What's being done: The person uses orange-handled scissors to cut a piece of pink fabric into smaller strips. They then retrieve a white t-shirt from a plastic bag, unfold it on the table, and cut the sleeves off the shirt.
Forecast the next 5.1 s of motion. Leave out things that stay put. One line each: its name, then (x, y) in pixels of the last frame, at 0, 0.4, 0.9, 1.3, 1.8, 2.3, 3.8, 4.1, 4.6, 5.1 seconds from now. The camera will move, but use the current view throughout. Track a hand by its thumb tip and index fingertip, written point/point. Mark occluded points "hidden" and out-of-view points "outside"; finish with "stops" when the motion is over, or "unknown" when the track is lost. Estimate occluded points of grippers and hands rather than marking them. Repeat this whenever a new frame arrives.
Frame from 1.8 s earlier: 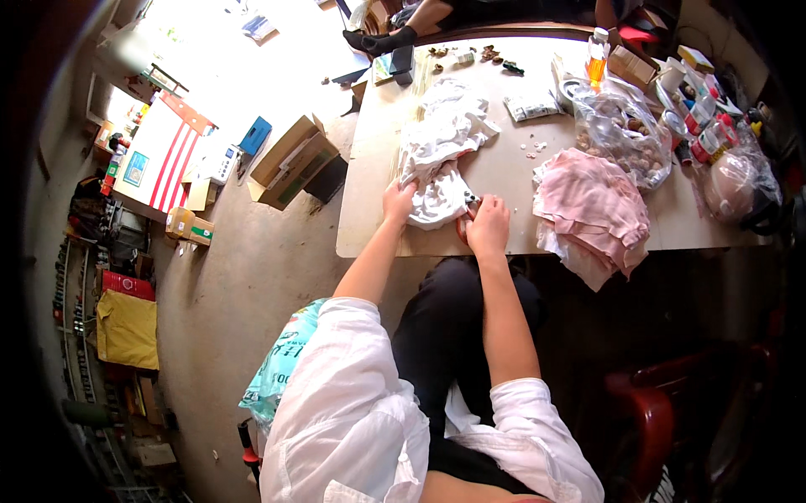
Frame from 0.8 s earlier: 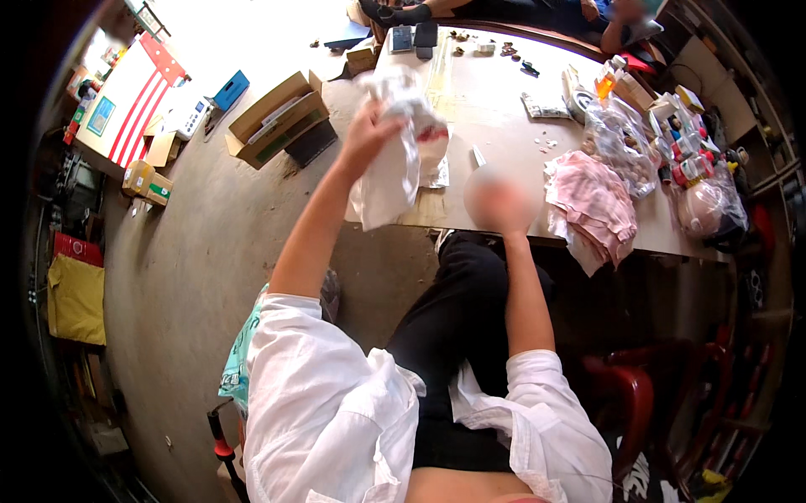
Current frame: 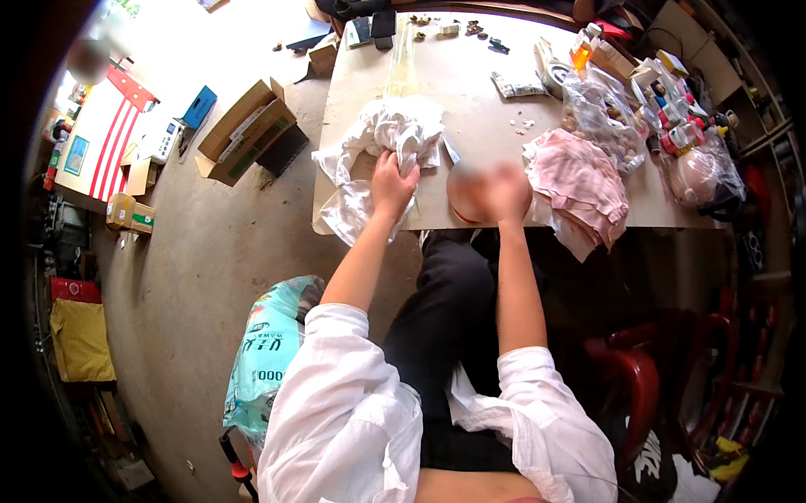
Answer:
white t-shirt with red print: (378, 151) (378, 153) (382, 147) (379, 150) (377, 150) (378, 148) (341, 120) (350, 166) (378, 202) (311, 172)
orange-handled scissors: (463, 179) (463, 179) (463, 179) (463, 179) (463, 179) (463, 179) (464, 175) (451, 172) (472, 174) (481, 176)
left hand: (416, 168)/(403, 153) (417, 167)/(401, 156) (417, 166)/(401, 152) (419, 171)/(401, 154) (414, 169)/(397, 156) (417, 169)/(401, 155) (293, 30)/(312, 33) (345, 94)/(357, 105) (399, 179)/(405, 157) (202, 88)/(205, 88)
right hand: (490, 172)/(498, 172) (529, 169)/(529, 167) (544, 241)/(547, 250) (532, 243)/(534, 244) outside (378, 444)/(365, 444) (441, 177)/(449, 189) (423, 173)/(424, 177) (436, 174)/(440, 177) (447, 166)/(453, 178)

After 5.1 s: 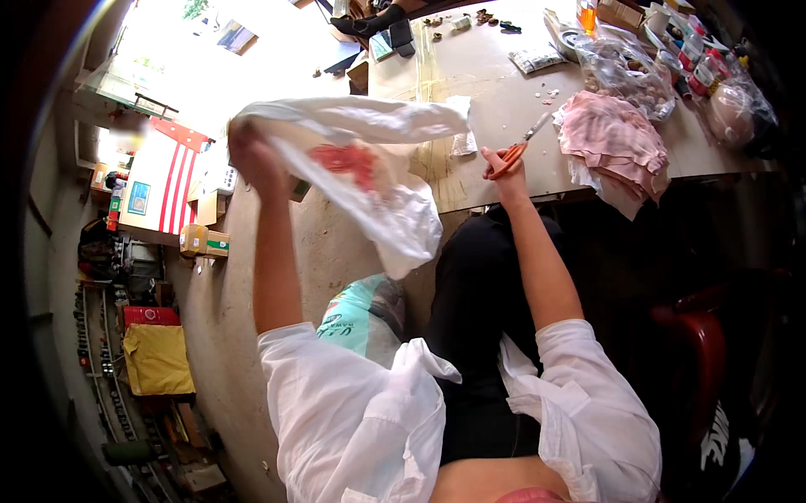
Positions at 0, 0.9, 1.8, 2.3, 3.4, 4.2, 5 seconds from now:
white t-shirt with red print: (359, 170) (301, 149) (352, 140) (458, 132) (462, 150) (462, 150) (455, 146)
orange-handled scissors: (516, 151) (476, 127) outside (574, 43) (572, 157) (599, 156) (546, 154)
left hand: (252, 118)/(255, 118) (199, 79)/(202, 69) (170, 105)/(160, 104) (372, 43)/(353, 41) (415, 223)/(410, 212) (413, 222)/(407, 216) (500, 93)/(501, 94)
right hand: (484, 147)/(492, 158) (451, 141)/(462, 139) outside (539, 44)/(548, 54) (557, 176)/(570, 169) (578, 167)/(589, 172) (536, 166)/(547, 160)

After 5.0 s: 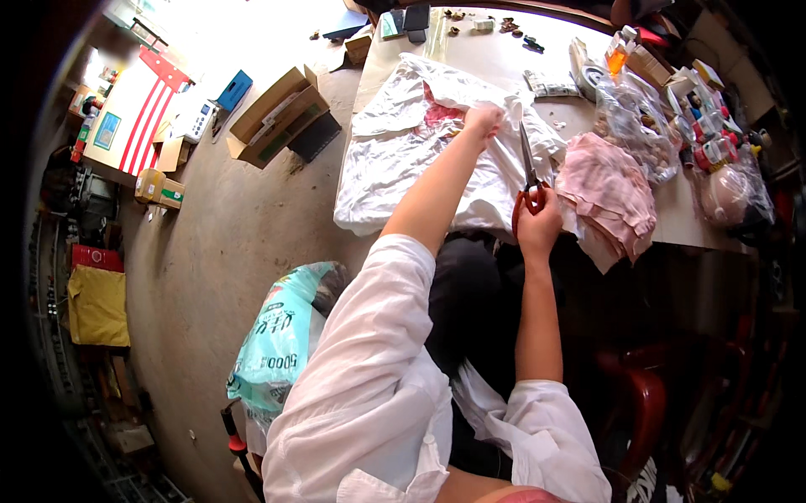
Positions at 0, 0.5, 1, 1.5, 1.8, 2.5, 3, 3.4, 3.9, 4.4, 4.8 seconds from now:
white t-shirt with red print: (435, 148) (453, 148) (448, 155) (436, 170) (436, 168) (445, 160) (447, 155) (449, 154) (449, 154) (447, 154) (444, 148)
orange-handled scissors: (531, 184) (522, 174) (553, 192) (549, 201) (550, 201) (579, 196) (570, 192) stops
left hand: (499, 108)/(501, 108) (417, 131)/(418, 116) (332, 199)/(345, 197) (341, 236)/(360, 229) (335, 236)/(355, 229) (345, 238)/(346, 237) (395, 217)/(383, 214) (351, 239)/(350, 244) (372, 249)/(384, 251) (404, 232)/(415, 225) (395, 253)/(385, 246)
right hand: (520, 196)/(533, 192) (513, 189)/(525, 187) (542, 201)/(551, 206) (538, 215)/(557, 215) (534, 214)/(562, 212) (562, 204)/(572, 210) (554, 204)/(565, 205) (552, 207)/(562, 206) (549, 208)/(560, 208) (546, 209)/(557, 207) (552, 207)/(563, 209)

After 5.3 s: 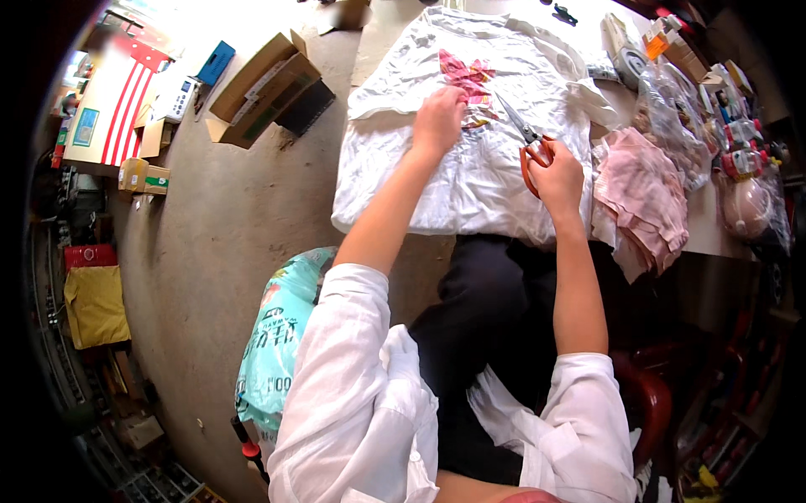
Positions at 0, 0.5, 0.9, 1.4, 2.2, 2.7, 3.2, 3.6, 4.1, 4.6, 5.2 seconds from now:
white t-shirt with red print: (469, 128) (469, 128) (469, 128) (469, 128) (469, 128) (469, 118) (472, 132) (461, 115) (461, 114) (456, 110) (454, 111)
orange-handled scissors: (531, 140) (535, 148) (541, 141) (539, 138) (589, 155) (578, 213) (590, 159) (584, 216) (515, 257) (548, 227) (521, 234)
left hand: (465, 108)/(460, 92) (466, 129)/(474, 115) (463, 124)/(469, 117) (444, 98)/(450, 88) (453, 247)/(456, 239) (464, 222)/(464, 207) (442, 191)/(458, 179) (482, 191)/(488, 186) (477, 166)/(472, 131) (463, 179)/(470, 147) (462, 180)/(465, 148)
right hand: (534, 158)/(546, 146) (542, 166)/(552, 150) (543, 160)/(553, 147) (538, 151)/(551, 144) (570, 160)/(582, 169) (573, 212)/(588, 215) (577, 162)/(587, 164) (586, 210)/(561, 219) (525, 247)/(500, 269) (568, 223)/(528, 233) (537, 224)/(499, 240)

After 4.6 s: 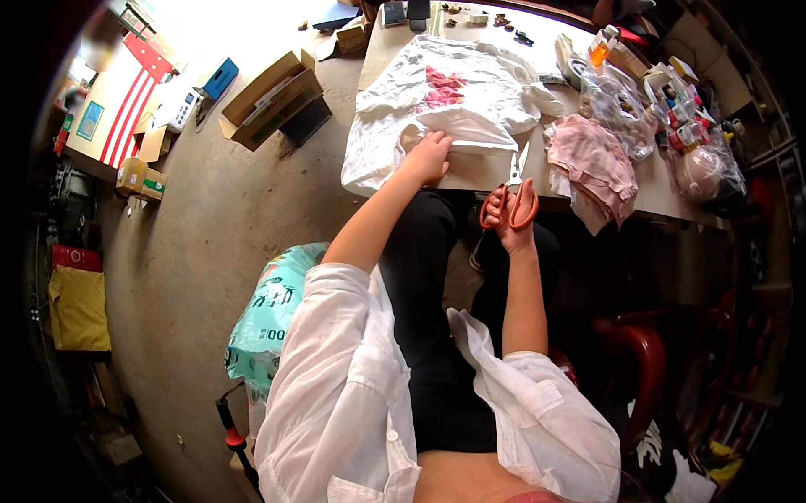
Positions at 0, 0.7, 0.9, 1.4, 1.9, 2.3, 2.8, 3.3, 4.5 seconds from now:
white t-shirt with red print: (438, 107) (436, 107) (439, 108) (442, 106) (452, 121) (453, 131) stops
orange-handled scissors: (514, 186) (493, 195) (498, 195) (496, 188) (514, 260) (505, 296) (501, 294) (519, 285) (514, 277)
left hand: (444, 163)/(449, 138) (443, 163)/(445, 139) (443, 163)/(444, 140) (440, 162)/(440, 144) (489, 201)/(495, 212) (501, 232)/(507, 236) (505, 233)/(510, 231) (517, 250)/(517, 253) (496, 268)/(496, 268)
right hand: (529, 181)/(498, 193) (505, 184)/(476, 204) (509, 184)/(480, 202) (502, 177)/(486, 196) (513, 260)/(495, 274) (502, 298)/(489, 313) (504, 301)/(486, 313) (538, 293)/(494, 292) (540, 280)/(497, 295)

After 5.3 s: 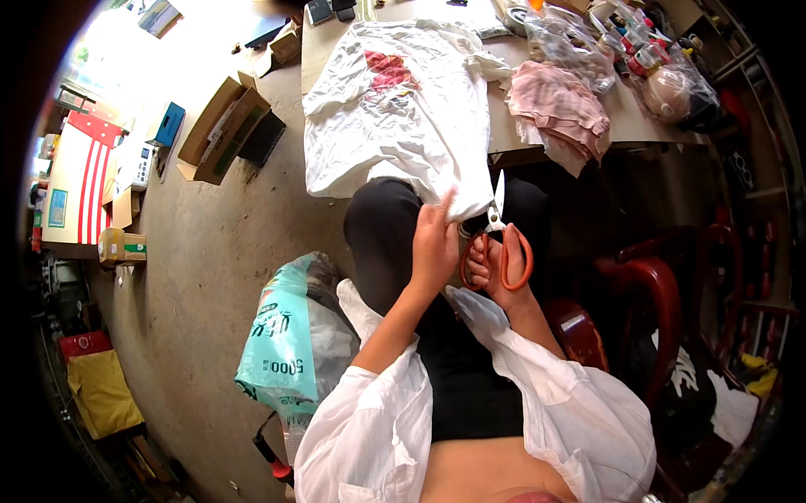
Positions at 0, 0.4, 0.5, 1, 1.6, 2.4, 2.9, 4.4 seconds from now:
orange-handled scissors: (496, 228) (486, 226) (483, 225) (490, 202) (481, 213) (477, 184) (487, 165) (488, 165)
left hand: (454, 224)/(449, 195) (458, 210)/(459, 203) (459, 212)/(462, 202) (464, 220)/(460, 219) (468, 189)/(457, 180) (452, 200)/(452, 196) (446, 197)/(452, 188) (465, 167)/(461, 167)
right hand: (514, 222)/(484, 249) (515, 221)/(467, 244) (511, 218)/(467, 244) (511, 194)/(482, 223) (505, 205)/(474, 234) (507, 176)/(459, 198) (508, 156)/(468, 179) (509, 153)/(476, 171)

